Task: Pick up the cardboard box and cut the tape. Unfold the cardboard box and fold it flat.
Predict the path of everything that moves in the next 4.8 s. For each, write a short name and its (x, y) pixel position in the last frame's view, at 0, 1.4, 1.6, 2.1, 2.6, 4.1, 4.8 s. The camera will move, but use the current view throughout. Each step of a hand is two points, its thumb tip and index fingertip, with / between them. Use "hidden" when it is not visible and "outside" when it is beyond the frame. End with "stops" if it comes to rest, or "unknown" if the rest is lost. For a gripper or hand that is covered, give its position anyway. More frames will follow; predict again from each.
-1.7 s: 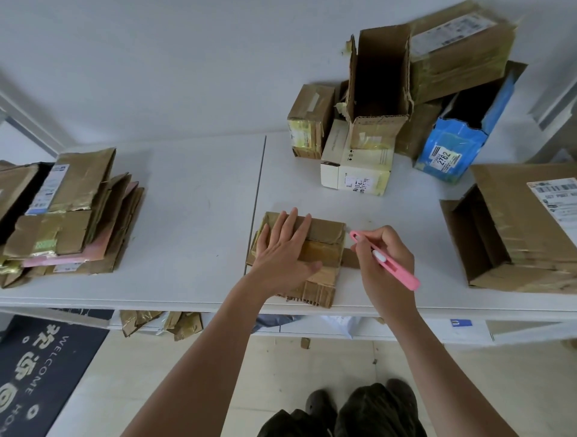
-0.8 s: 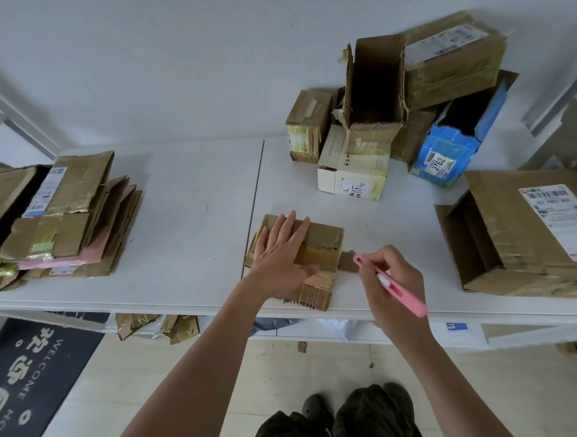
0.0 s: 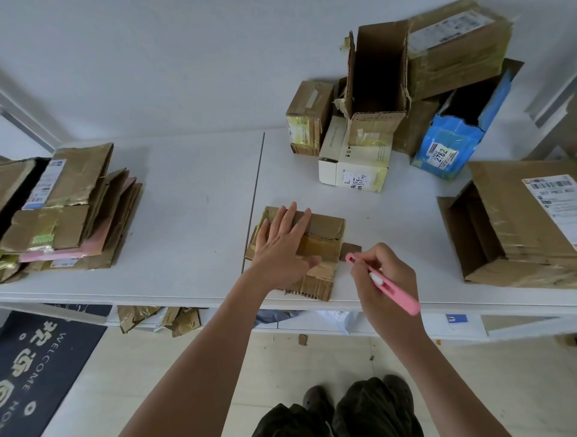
small brown cardboard box: (299, 250) (309, 250) (313, 242) (307, 240) (309, 242) (297, 242) (294, 251)
pink utility knife: (383, 284) (387, 275) (389, 253) (381, 253) (385, 271) (395, 245) (395, 245)
left hand: (319, 255)/(308, 205) (282, 222)/(257, 224) (308, 231)/(306, 206) (327, 249)/(303, 201) (329, 253)/(305, 202) (294, 224)/(286, 215) (282, 240)/(289, 225)
right hand: (354, 259)/(357, 269) (370, 246)/(370, 249) (370, 225)/(369, 228) (358, 228)/(358, 230) (358, 249)/(363, 256) (309, 228)/(321, 209) (293, 231)/(322, 201)

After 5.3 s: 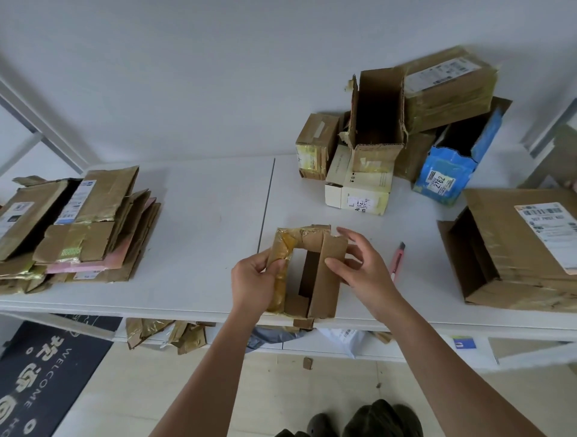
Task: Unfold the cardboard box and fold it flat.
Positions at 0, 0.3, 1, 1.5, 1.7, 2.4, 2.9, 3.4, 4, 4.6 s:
small brown cardboard box: (305, 272) (308, 273) (304, 277) (311, 268) (313, 269) (311, 253) (300, 277) (301, 278) (297, 283) (144, 210)
left hand: (280, 258)/(281, 245) (286, 256)/(287, 242) (273, 247)/(272, 268) (293, 231)/(286, 253) (296, 230)/(282, 253) (286, 252)/(253, 228) (240, 307)/(256, 285) (260, 294)/(251, 291) (255, 305)/(252, 302) (121, 268)/(115, 267)
right hand: (324, 260)/(334, 228) (325, 264)/(318, 219) (331, 270)/(329, 239) (314, 254)/(345, 233) (323, 248)/(343, 226) (352, 228)/(358, 249) (355, 306)/(327, 292) (305, 286)/(314, 258) (305, 292)/(311, 260) (165, 239)/(175, 203)

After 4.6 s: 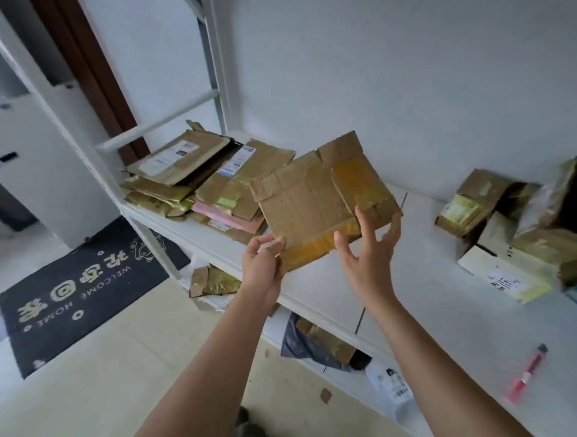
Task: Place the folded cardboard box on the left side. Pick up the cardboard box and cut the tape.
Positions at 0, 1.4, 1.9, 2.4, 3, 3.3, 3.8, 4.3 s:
small brown cardboard box: (325, 200) (250, 186) (252, 189) (255, 165) stops
left hand: (284, 241)/(278, 237) (207, 207)/(214, 176) (218, 217)/(223, 185) (245, 189)/(239, 161) (448, 291)/(453, 250) outside outside (572, 368)/outside
right hand: (337, 235)/(357, 207) (259, 191)/(279, 176) (256, 193)/(261, 182) (262, 189)/(273, 172) (518, 318)/(544, 291) outside outside outside

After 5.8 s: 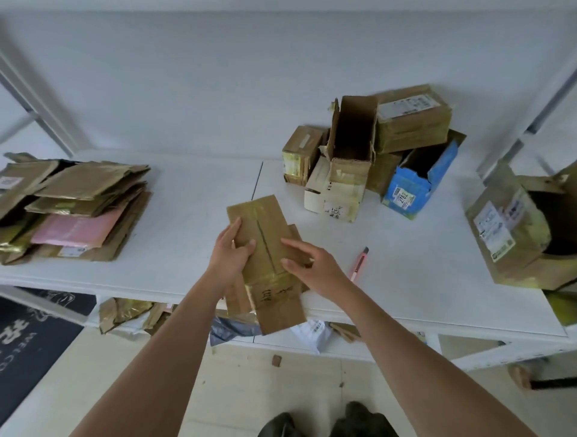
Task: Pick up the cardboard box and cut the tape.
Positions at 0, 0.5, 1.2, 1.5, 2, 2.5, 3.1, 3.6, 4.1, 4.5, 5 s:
pink utility knife: (359, 265) (356, 277) (363, 197) (347, 206) (339, 209) (332, 211) (336, 221) (405, 286) (457, 279) (482, 278) (480, 268)
larger brown cardboard box with shipping label: (266, 257) (297, 261) (329, 261) (325, 263) (327, 263) (326, 264) (326, 262) (325, 263) (331, 260) (363, 264) (373, 261)
left hand: (252, 238)/(237, 217) (286, 247)/(264, 223) (320, 252)/(292, 231) (322, 258)/(295, 229) (321, 264)/(293, 231) (318, 265)/(294, 228) (317, 263)/(293, 228) (316, 264)/(292, 226) (322, 258)/(291, 223) (388, 266)/(349, 233) (400, 267)/(376, 224)
right hand: (280, 261)/(278, 238) (367, 279)/(348, 267) (340, 195)/(345, 197) (326, 207)/(329, 206) (319, 208)/(318, 209) (313, 204)/(318, 212) (318, 215)/(327, 225) (372, 273)/(383, 284) (424, 263)/(431, 279) (458, 257)/(455, 258) (458, 249)/(457, 252)

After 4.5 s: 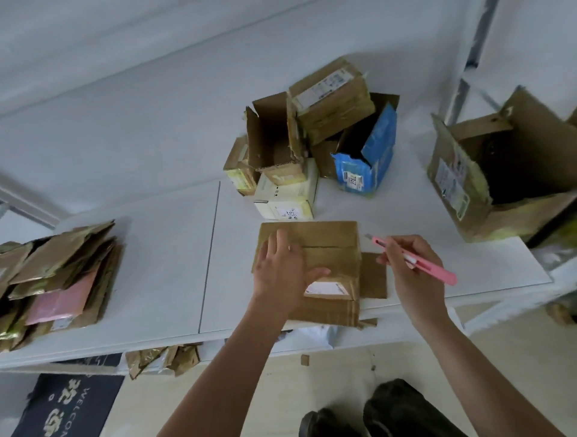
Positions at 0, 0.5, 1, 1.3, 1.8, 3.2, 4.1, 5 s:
pink utility knife: (413, 259) (418, 245) (410, 243) (415, 263) (435, 270) (418, 239) (426, 270) (436, 260)
larger brown cardboard box with shipping label: (311, 268) (321, 261) (321, 259) (320, 260) (321, 260) (332, 263) (327, 265) (328, 265)
left hand: (329, 266)/(291, 240) (341, 264)/(317, 222) (340, 262)/(315, 223) (339, 260)/(315, 221) (337, 258)/(315, 218) (315, 243)/(312, 218) (346, 272)/(324, 220) (348, 270)/(324, 221)
right hand: (389, 241)/(386, 243) (395, 230)/(393, 233) (386, 227)/(386, 234) (388, 243)/(390, 251) (401, 254)/(402, 265) (397, 219)/(397, 223) (397, 249)/(400, 256) (424, 250)/(423, 243)

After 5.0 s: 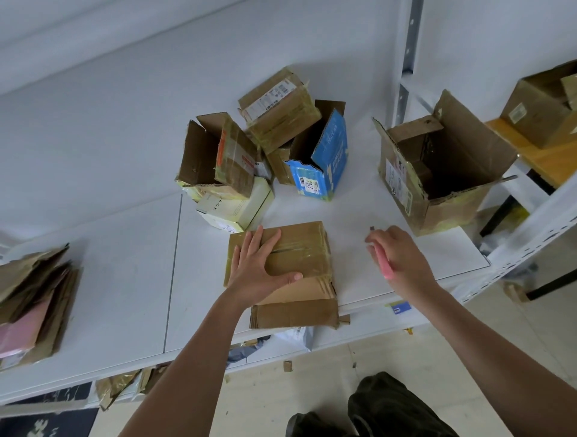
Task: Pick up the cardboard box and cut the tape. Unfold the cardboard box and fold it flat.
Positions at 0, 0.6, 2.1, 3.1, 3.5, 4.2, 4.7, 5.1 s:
pink utility knife: (381, 256) (361, 248) stops
larger brown cardboard box with shipping label: (284, 270) (264, 287) (257, 275) (248, 302) (243, 270) (258, 257) (257, 262) (260, 262)
left hand: (301, 273)/(279, 227) (253, 280)/(218, 235) (237, 264)/(210, 244) (226, 252)/(210, 212) (191, 244)/(198, 262) (232, 288)/(227, 296) (256, 282)/(248, 237) (247, 283)/(242, 243)
right hand: (373, 247)/(372, 240) (284, 257)/(279, 241) (274, 231)/(283, 250) (242, 249)/(245, 256) (289, 226)/(293, 208) (265, 258)/(263, 234) (268, 281)/(273, 260) (293, 284)/(269, 260)

